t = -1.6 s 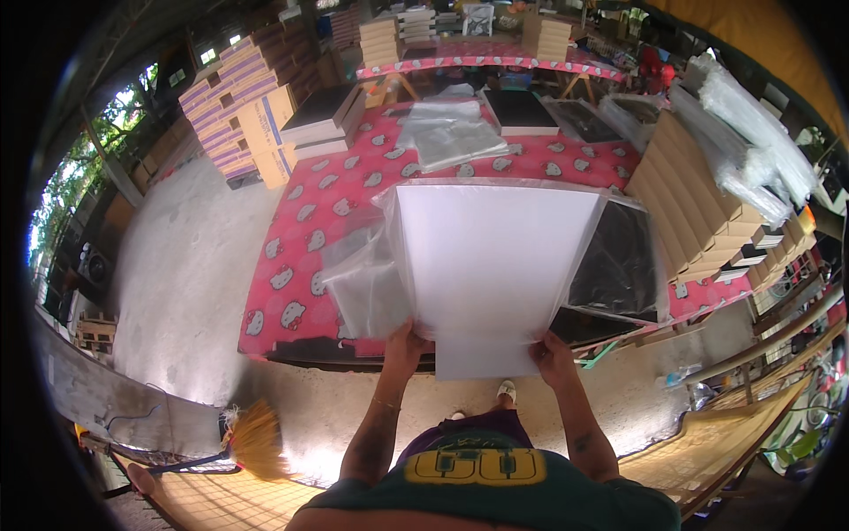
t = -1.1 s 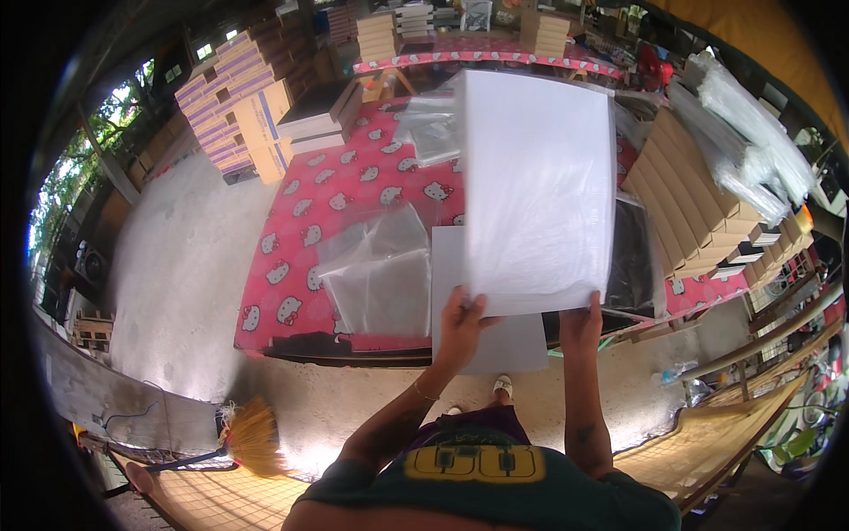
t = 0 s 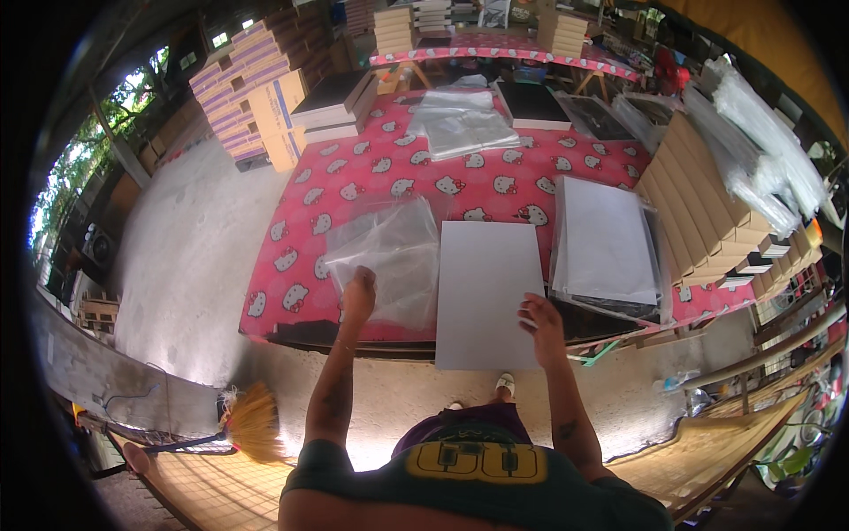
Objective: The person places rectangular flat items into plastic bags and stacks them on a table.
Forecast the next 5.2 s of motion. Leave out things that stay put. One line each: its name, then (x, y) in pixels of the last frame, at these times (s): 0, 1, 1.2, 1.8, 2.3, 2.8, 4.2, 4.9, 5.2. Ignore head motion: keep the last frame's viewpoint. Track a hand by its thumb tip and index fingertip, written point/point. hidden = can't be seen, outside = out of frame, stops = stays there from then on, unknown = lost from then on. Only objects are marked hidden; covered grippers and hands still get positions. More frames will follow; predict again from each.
clear plastic bag: (385, 263) (468, 324) (433, 306) (462, 331) (467, 348) (461, 352) (462, 342) (491, 368) (501, 355)
left hand: (377, 277)/(373, 277) (454, 303)/(450, 301) (420, 296)/(412, 291) (446, 304)/(442, 303) (483, 337)/(477, 322) (440, 321)/(440, 320) (425, 314)/(435, 326) (439, 344)/(448, 348) (440, 359)/(443, 364)
right hand: (531, 305)/(523, 299) (493, 319)/(493, 308) (510, 322)/(505, 310) (494, 330)/(495, 331) (492, 334)/(486, 328) (497, 334)/(490, 336) (542, 359)/(528, 347) (569, 348)/(542, 345) (572, 340)/(558, 336)

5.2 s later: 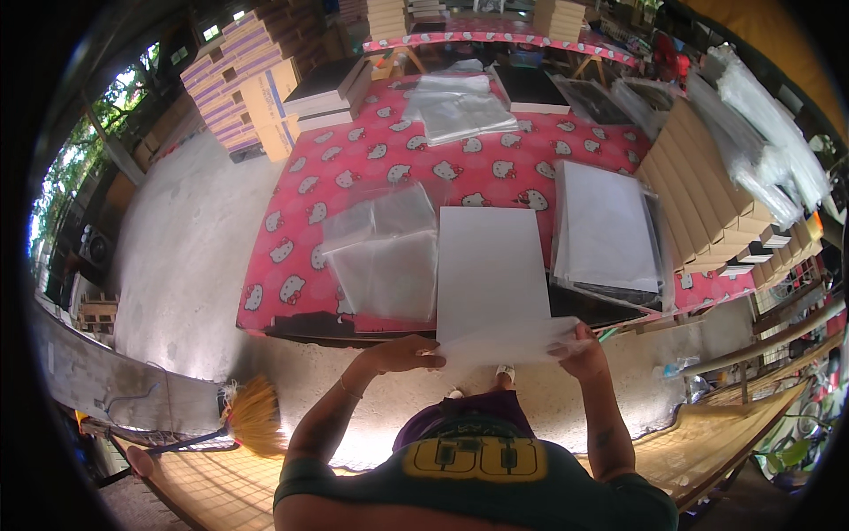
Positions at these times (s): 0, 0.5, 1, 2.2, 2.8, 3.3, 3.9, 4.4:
black-and-white rectangular board: (492, 277) (492, 277) (493, 290) (530, 211) (614, 230) stops
clear plastic bag: (504, 346) (491, 365) (495, 370) (530, 215) (614, 230) stops
clear plastic bag: (381, 248) (381, 248) (381, 248) (381, 248) (383, 247) (411, 280) (441, 294) (461, 306)
pile of clear plastic bags: (381, 248) (381, 248) (381, 248) (381, 248) (381, 248) (393, 267) (387, 257) (384, 252)
left hand: (441, 350)/(443, 356) (430, 353)/(432, 346) (428, 358)/(429, 342) (473, 286)/(474, 290) (398, 295)/(396, 292) (483, 306)/(479, 290) (373, 243)/(361, 227) (422, 284)/(417, 262)
right hand: (574, 329)/(560, 325) (552, 363)/(551, 344) (566, 362)/(565, 346) (594, 295)/(596, 280) (662, 284)/(660, 278) (489, 310)/(479, 300) (539, 314)/(521, 313) (546, 318)/(533, 314)

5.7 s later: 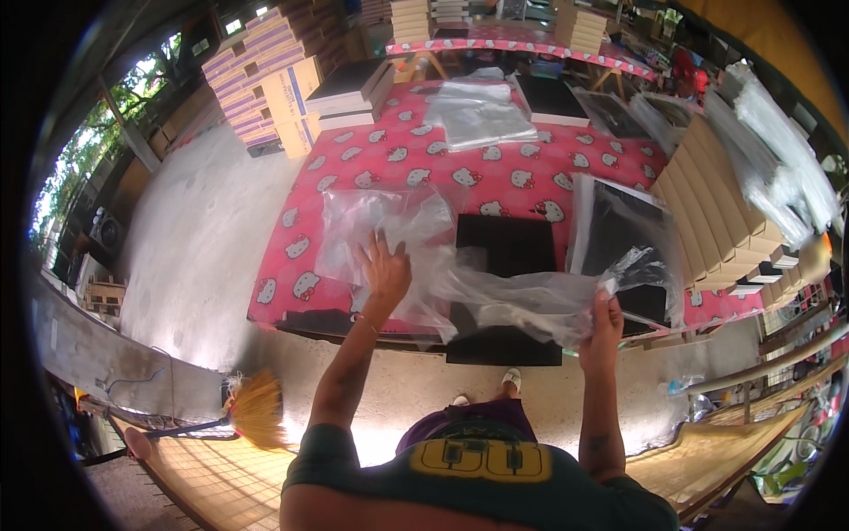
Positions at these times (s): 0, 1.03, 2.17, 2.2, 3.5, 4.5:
clear plastic bag: (517, 299) (503, 321) (528, 301) (526, 300) (521, 353) (504, 378)
left hand: (415, 261)/(411, 240) (471, 298)/(470, 298) (490, 325)/(500, 305) (489, 322)/(495, 299) (462, 343)/(469, 353) (448, 372)/(447, 352)
right hand: (597, 296)/(591, 288) (539, 317)/(532, 304) (567, 313)/(570, 295) (566, 314)/(569, 295) (588, 336)/(573, 340) (563, 383)/(565, 357)

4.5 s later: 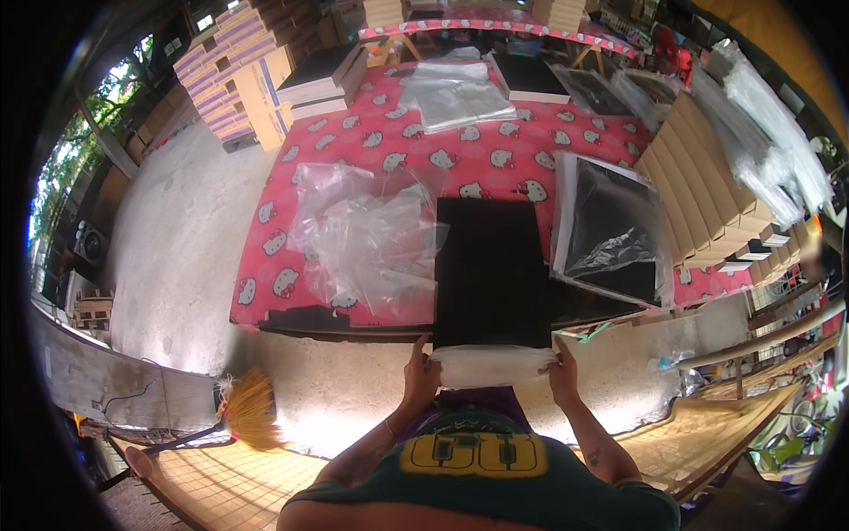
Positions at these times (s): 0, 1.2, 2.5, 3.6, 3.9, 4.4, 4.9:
black-and-white rectangular board: (492, 271) (493, 267) (559, 188) (612, 226) stops
clear plastic bag: (492, 366) (493, 270) (557, 192) (611, 228) (609, 230) (614, 228) (611, 222)
left hand: (435, 363)/(433, 342) (397, 285)/(402, 273) (490, 273)/(494, 273) (563, 277)/(566, 259) (564, 284)/(566, 265) (561, 288)/(567, 263) (388, 288)/(387, 276)
right hand: (554, 366)/(554, 339) (553, 292)/(543, 281) (624, 263)/(613, 246) (626, 305)/(650, 283) (637, 303)/(658, 287) (643, 299)/(664, 285) (607, 292)/(619, 270)

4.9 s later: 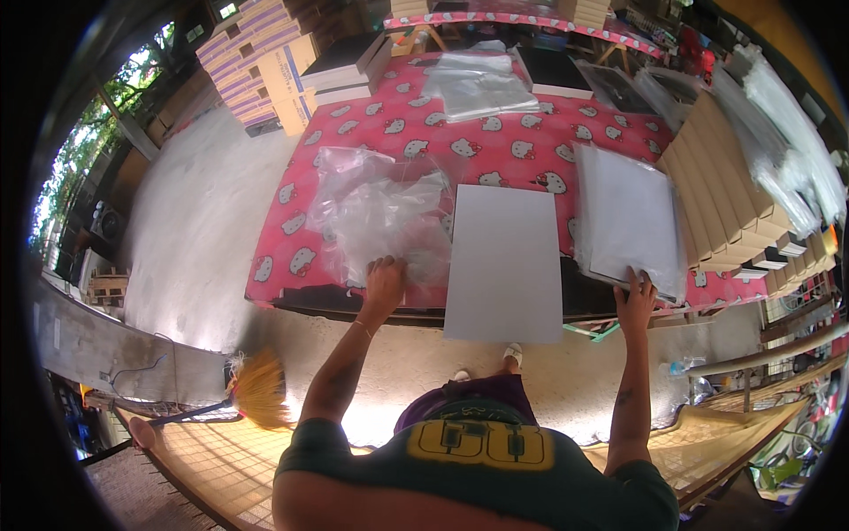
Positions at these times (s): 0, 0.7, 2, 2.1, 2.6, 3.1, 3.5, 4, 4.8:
clear plastic bag: (391, 236) (476, 283) (498, 295) (505, 298) (505, 292) (509, 310) (510, 302) (502, 304) (489, 308)
left hand: (404, 272)/(403, 260) (499, 304)/(491, 294) (436, 288)/(433, 285) (466, 296)/(466, 290) (480, 294)/(476, 291) (478, 295)/(476, 287) (475, 296)/(471, 296) (472, 291)/(465, 301) (408, 290)/(400, 261)
right hand: (621, 289)/(635, 268) (507, 302)/(505, 302) (545, 304)/(555, 297) (507, 309)/(504, 303) (505, 302)/(503, 304) (492, 310)/(483, 303) (487, 313)/(494, 310) (492, 317)/(502, 316) (555, 306)/(555, 285)

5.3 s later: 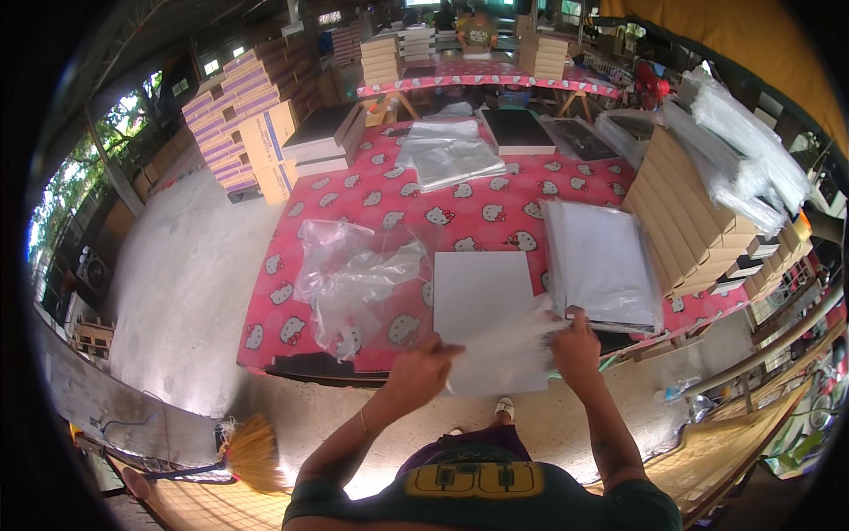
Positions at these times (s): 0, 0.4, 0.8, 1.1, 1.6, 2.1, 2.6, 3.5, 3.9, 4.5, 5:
black-and-white rectangular board: (487, 316) (487, 316) (487, 316) (487, 316) (487, 316) (487, 316) (490, 322) (487, 273) (500, 238) (547, 209) (604, 259)
clear plastic bag: (507, 348) (473, 359) (465, 366) (501, 381) (488, 382) (493, 397) (494, 401) (487, 276) (500, 237) (546, 214) (603, 259)
left hand: (449, 365)/(457, 343) (413, 359)/(414, 338) (405, 337)/(428, 342) (445, 382)/(445, 392) (417, 378)/(435, 375) (434, 394)/(440, 385) (429, 394)/(431, 380) (412, 335)/(415, 331) (441, 308)/(439, 293) (494, 324)/(504, 327) (353, 332)/(342, 320)
right hand: (556, 341)/(556, 337) (550, 367)/(554, 367) (545, 387)/(527, 384) (571, 349)/(552, 352) (566, 357)/(548, 360) (550, 392)/(547, 381) (561, 387)/(558, 371) (556, 324)/(550, 322) (560, 321)/(556, 321) (608, 292)/(595, 279) (640, 304)/(634, 298)

